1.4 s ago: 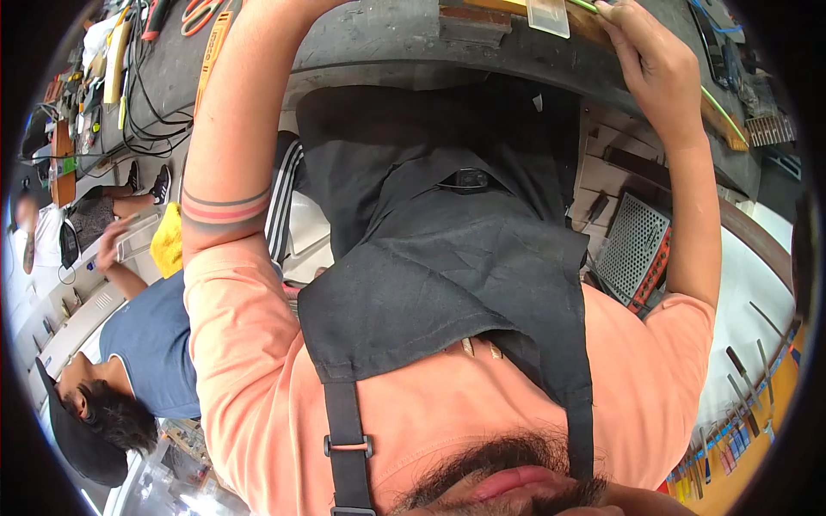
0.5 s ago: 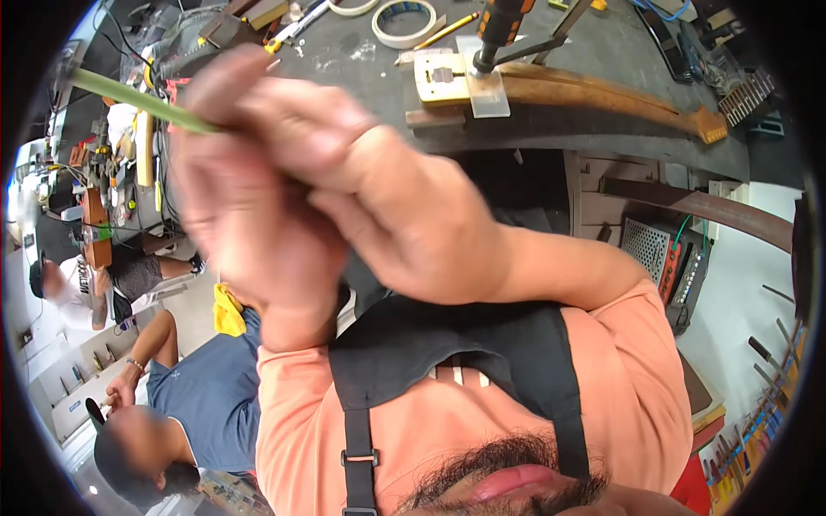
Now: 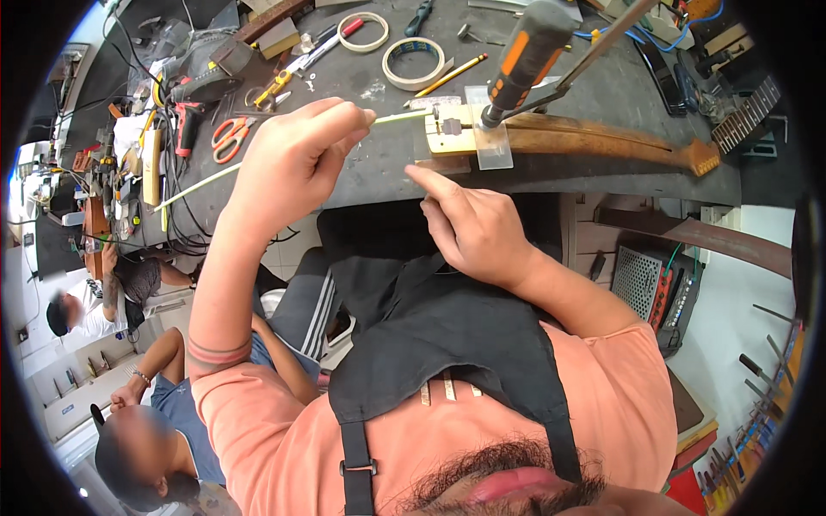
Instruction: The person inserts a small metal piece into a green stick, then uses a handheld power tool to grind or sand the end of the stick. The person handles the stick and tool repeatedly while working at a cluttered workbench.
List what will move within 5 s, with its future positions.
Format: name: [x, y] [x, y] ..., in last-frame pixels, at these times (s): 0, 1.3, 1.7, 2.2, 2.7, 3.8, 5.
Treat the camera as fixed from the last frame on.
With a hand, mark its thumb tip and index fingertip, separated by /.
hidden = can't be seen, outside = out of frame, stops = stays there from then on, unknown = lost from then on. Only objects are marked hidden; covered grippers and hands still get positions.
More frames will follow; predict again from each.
thin green rod with metal tip: [290, 144] [310, 151] [318, 148] [313, 148] [364, 277] [342, 300] [333, 287]
left hand: [353, 134]/[364, 121] [355, 158]/[389, 129] [360, 153]/[385, 131] [355, 159]/[387, 128] [388, 269]/[414, 241] [342, 296]/[345, 261] [330, 258]/[328, 233]
right hand: [430, 207]/[417, 166] [480, 195]/[455, 141] [464, 229]/[436, 192] [467, 219]/[455, 188] [494, 272]/[485, 242] [357, 255]/[333, 242] [350, 222]/[329, 211]

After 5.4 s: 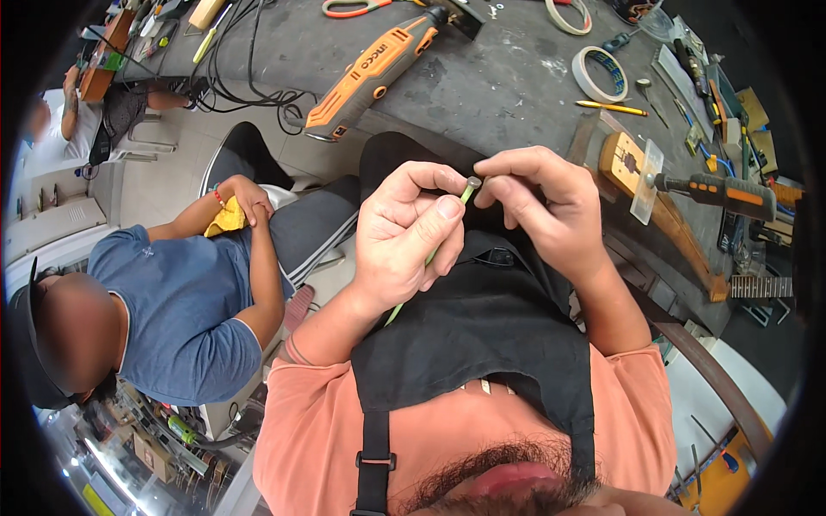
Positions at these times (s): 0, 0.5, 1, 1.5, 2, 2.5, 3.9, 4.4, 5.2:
thin green rod with metal tip: [436, 245] [411, 250] [426, 252] [434, 258] [425, 252] [421, 252] [430, 254] [408, 296] [407, 304]
left hand: [447, 196]/[460, 183] [423, 191]/[434, 174] [442, 204]/[445, 183] [461, 220]/[456, 207] [452, 206]/[449, 199] [446, 203]/[444, 198] [434, 254]/[422, 246] [421, 282]/[419, 280] [418, 278]/[411, 287]
right hand: [495, 188]/[485, 167] [481, 188]/[448, 167] [479, 197]/[463, 182] [481, 204]/[472, 192] [477, 197]/[462, 172] [472, 179]/[455, 162] [454, 240]/[429, 224] [431, 302]/[412, 293] [428, 306]/[417, 302]

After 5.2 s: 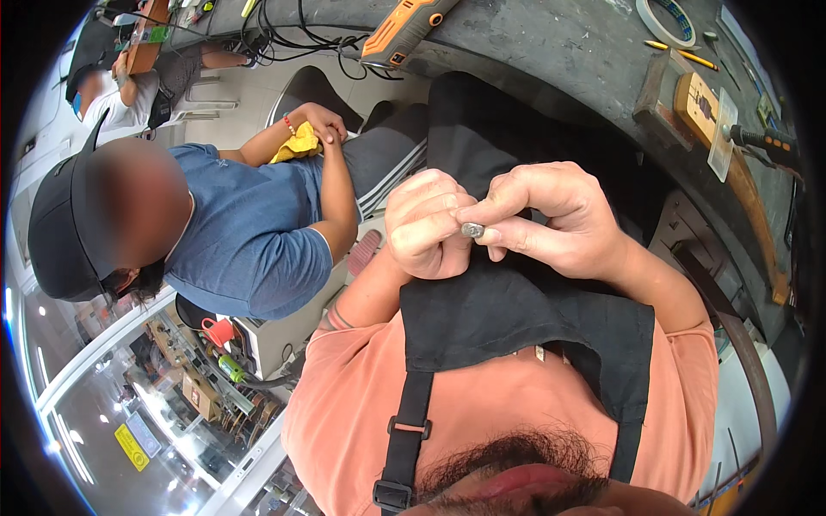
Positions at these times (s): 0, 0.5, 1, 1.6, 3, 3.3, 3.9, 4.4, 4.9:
thin green rod with metal tip: [465, 231] [469, 232] [470, 232] [490, 179] outside outside outside stops
left hand: [480, 206]/[472, 214] [479, 207]/[475, 204] [484, 209]/[468, 201] [488, 178]/[488, 172] outside outside outside outside outside
right hand: [487, 233]/[474, 226] [490, 229]/[492, 225] [491, 228]/[493, 224] [546, 178]/[534, 165] [665, 46]/[616, 22] [662, 44]/[617, 21] [660, 45]/[615, 21] [660, 50]/[614, 23] [652, 48]/[608, 23]

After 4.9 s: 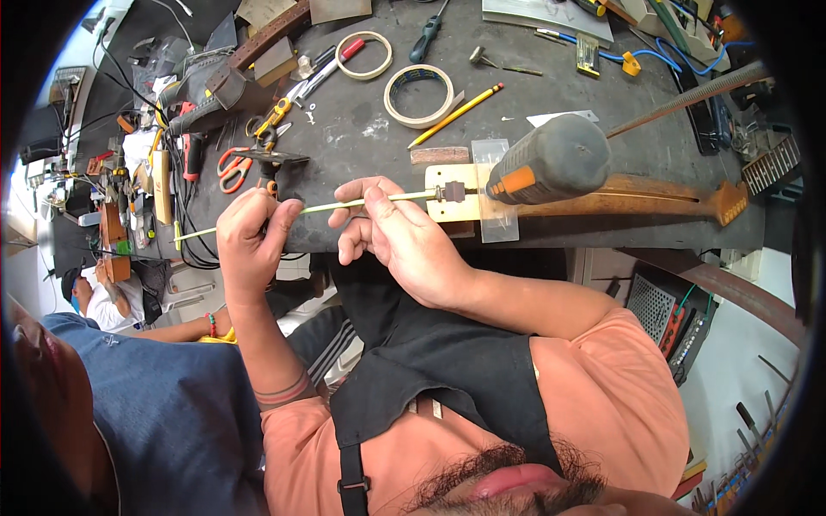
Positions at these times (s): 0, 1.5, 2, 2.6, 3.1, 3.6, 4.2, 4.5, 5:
thin green rod with metal tip: [305, 210] [313, 202] [323, 200] [331, 198] [331, 198] [329, 195] [226, 129] [258, 94] [227, 119]
left hand: [297, 203]/[271, 223] [297, 201]/[270, 221] [301, 203]/[274, 220] [306, 202]/[278, 215] [304, 202]/[279, 216] [303, 200]/[276, 216] [212, 158]/[215, 153] [235, 120]/[236, 110] [207, 140]/[210, 124]
right hand: [378, 187]/[341, 198] [381, 184]/[343, 197] [385, 186]/[346, 197] [387, 184]/[347, 194] [387, 185]/[343, 193] [385, 185]/[342, 192] [368, 284]/[352, 270] [399, 310]/[392, 303] [493, 292]/[479, 287]

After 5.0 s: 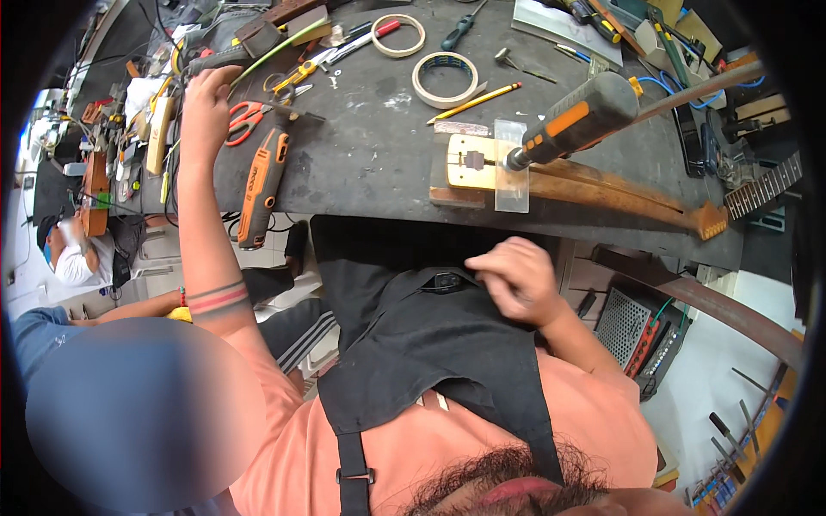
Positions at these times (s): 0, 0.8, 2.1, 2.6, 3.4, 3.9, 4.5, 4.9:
thin green rod with metal tip: [235, 81] [268, 129] stops
orange and grey rotary tool: [263, 184] [263, 184] [272, 159] [268, 164] [312, 236] [322, 231] [332, 254] [336, 261]
left hand: [228, 82]/[235, 68] [358, 168]/[383, 163] [391, 117]/[464, 172] [287, 162]/[267, 141] [252, 237]/[267, 194] [260, 221]/[277, 193] [287, 265]/[290, 213] [291, 282]/[297, 223]
right hand: [491, 271]/[480, 263] [573, 222]/[611, 192] [584, 211]/[605, 194] [599, 213]/[611, 188] [331, 328]/[320, 290] [332, 319]/[318, 284] [303, 209]/[304, 195] [309, 210]/[313, 211]

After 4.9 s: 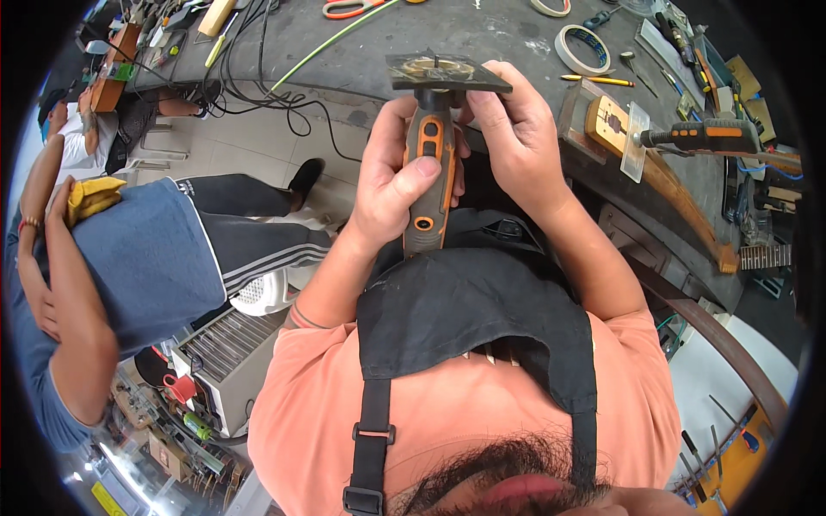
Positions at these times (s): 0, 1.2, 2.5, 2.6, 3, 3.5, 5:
orange and grey rotary tool: [429, 168] [425, 194] [423, 199] [424, 198] [427, 197] [427, 200] [428, 204]
left hand: [434, 155]/[438, 102] [383, 132]/[440, 140] [380, 132]/[438, 139] [379, 132]/[440, 144] [382, 131]/[445, 167] [385, 133]/[446, 171] [385, 141]/[444, 163]
right hand: [473, 91]/[466, 96] [446, 121]/[454, 131] [446, 134]/[450, 129] [447, 134]/[451, 128] [453, 127]/[459, 133] [451, 132]/[460, 133] [458, 147]/[466, 139]

